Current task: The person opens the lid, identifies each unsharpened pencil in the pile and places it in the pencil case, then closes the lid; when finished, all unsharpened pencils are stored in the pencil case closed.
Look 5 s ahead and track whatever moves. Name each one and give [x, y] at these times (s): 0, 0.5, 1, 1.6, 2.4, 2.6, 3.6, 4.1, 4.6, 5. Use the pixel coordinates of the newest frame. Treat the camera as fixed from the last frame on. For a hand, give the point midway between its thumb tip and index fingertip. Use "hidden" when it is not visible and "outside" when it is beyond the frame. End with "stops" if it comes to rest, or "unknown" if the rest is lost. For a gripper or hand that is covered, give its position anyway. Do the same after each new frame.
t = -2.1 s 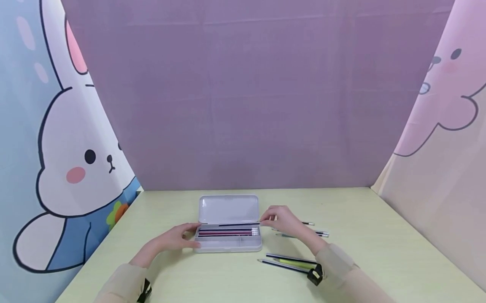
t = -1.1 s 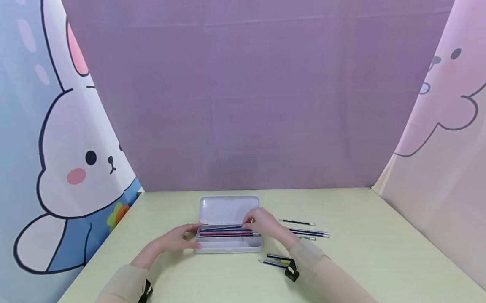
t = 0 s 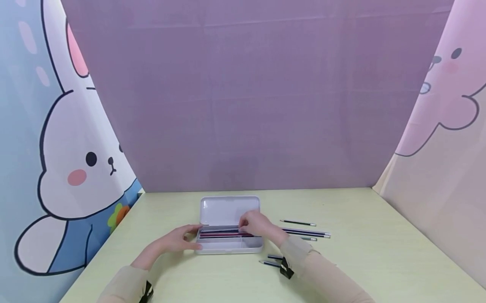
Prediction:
dark blue unsharpened pencil: [277, 258] [277, 258] [277, 258] [277, 258] [277, 258] [277, 258] [277, 258] [302, 261] [304, 260] [305, 257]
right hand: [238, 231] [237, 231] [239, 230] [249, 231] [274, 238] [279, 240] [305, 251] [308, 263] [310, 259] [312, 256]

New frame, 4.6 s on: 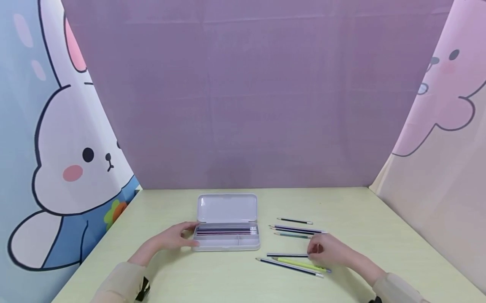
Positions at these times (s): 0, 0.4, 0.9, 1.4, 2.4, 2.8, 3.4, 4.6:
dark blue unsharpened pencil: [300, 256] [300, 253] [298, 247] [289, 235] [260, 223] [246, 222] [230, 226] [227, 232]
right hand: [307, 257] [308, 254] [306, 248] [298, 237] [272, 225] [258, 224] [244, 226] [235, 231]

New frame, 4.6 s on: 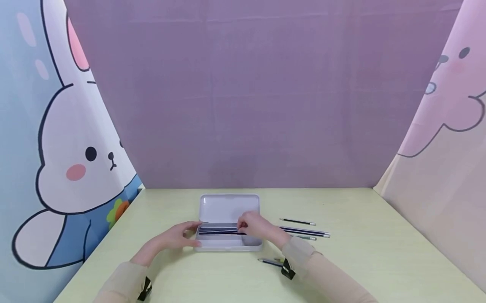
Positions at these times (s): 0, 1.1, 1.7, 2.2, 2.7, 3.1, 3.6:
right hand: [237, 232] [250, 198] [256, 203] [256, 221] [252, 234] stops

